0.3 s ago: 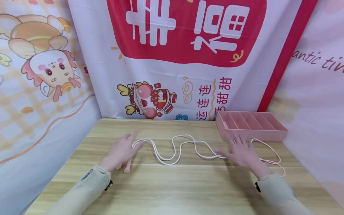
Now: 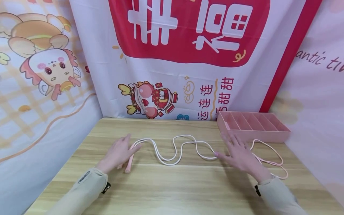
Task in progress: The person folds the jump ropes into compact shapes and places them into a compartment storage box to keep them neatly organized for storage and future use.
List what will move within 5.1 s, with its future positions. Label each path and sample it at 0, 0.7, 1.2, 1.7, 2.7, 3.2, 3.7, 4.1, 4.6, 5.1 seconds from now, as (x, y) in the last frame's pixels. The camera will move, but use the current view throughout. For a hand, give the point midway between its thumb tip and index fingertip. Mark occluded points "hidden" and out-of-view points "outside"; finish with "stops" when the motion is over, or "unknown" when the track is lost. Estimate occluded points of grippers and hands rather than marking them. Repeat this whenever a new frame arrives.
pink and white jump rope: (181, 149) (182, 148) (182, 149) (182, 150) (180, 143) (187, 139) (188, 137) (189, 135) (189, 137) (189, 128)
left hand: (133, 138) (130, 157) (127, 156) (127, 150) (153, 142) (170, 144) (172, 144) (173, 148) (175, 153) (174, 144)
right hand: (216, 143) (216, 144) (217, 144) (217, 145) (196, 138) (190, 139) (192, 139) (200, 134) (203, 129) (205, 128)

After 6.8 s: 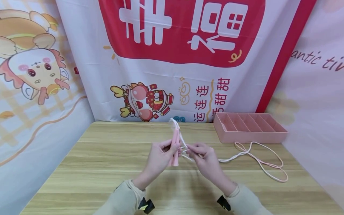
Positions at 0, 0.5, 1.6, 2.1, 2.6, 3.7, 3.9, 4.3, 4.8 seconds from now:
pink and white jump rope: (181, 142) (180, 143) (174, 149) (180, 140) (181, 146) (186, 162) stops
left hand: (178, 142) (178, 141) (173, 138) (176, 143) (175, 148) (180, 163) (184, 159) (186, 165) (184, 162)
right hand: (184, 148) (180, 152) (181, 160) (188, 156) (188, 154) stops

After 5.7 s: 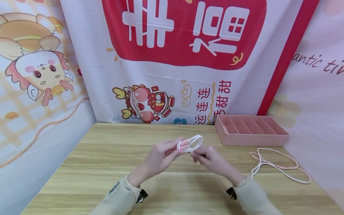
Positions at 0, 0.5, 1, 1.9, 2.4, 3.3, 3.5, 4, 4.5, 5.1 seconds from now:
pink and white jump rope: (185, 145) (182, 143) (182, 151) (184, 157) (182, 159) (183, 161) (185, 161) (188, 162) (193, 163) (183, 144)
left hand: (182, 146) (179, 144) (178, 152) (181, 158) (179, 161) (182, 163) (183, 164) (187, 163) (191, 165) (181, 146)
right hand: (189, 157) (183, 163) (183, 162) (181, 161) (183, 160) (181, 158) (184, 155) (189, 152) (192, 154) (186, 154)

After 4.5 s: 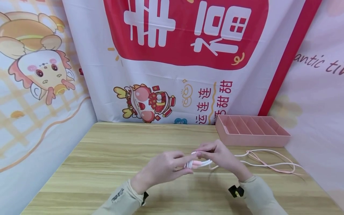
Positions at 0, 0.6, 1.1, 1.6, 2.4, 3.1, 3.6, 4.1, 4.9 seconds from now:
pink and white jump rope: (193, 163) (184, 144) (182, 145) (182, 147) (183, 157) (183, 158) (186, 162) (189, 161) (178, 141)
left hand: (192, 165) (182, 146) (180, 150) (179, 152) (184, 158) (180, 163) (184, 166) (188, 162) (178, 141)
right hand: (192, 154) (187, 154) (184, 160) (186, 157) (181, 161) (187, 159) (191, 151) (192, 151) (183, 161)

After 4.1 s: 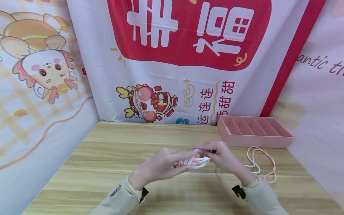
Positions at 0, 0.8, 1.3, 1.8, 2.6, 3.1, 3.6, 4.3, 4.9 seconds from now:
pink and white jump rope: (191, 161) (181, 141) (182, 147) (182, 158) (183, 161) (181, 163) (186, 165) (190, 160) (183, 147)
left hand: (191, 162) (180, 141) (181, 149) (183, 160) (185, 163) (186, 167) (186, 168) (190, 160) (184, 148)
right hand: (194, 151) (185, 161) (186, 161) (183, 165) (184, 167) (182, 165) (188, 156) (191, 151) (188, 160)

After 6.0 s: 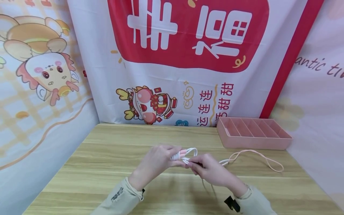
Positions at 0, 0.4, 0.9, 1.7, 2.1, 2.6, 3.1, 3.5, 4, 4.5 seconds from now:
pink and white jump rope: (181, 155) (181, 154) (182, 157) (183, 161) (182, 162) (182, 164) (182, 163) (184, 164) (187, 165) (186, 158)
left hand: (182, 159) (181, 159) (181, 159) (180, 162) (181, 164) (181, 165) (179, 164) (182, 165) (188, 162) (186, 159)
right hand: (187, 168) (185, 165) (184, 167) (184, 168) (184, 167) (186, 167) (189, 159) (190, 155) stops

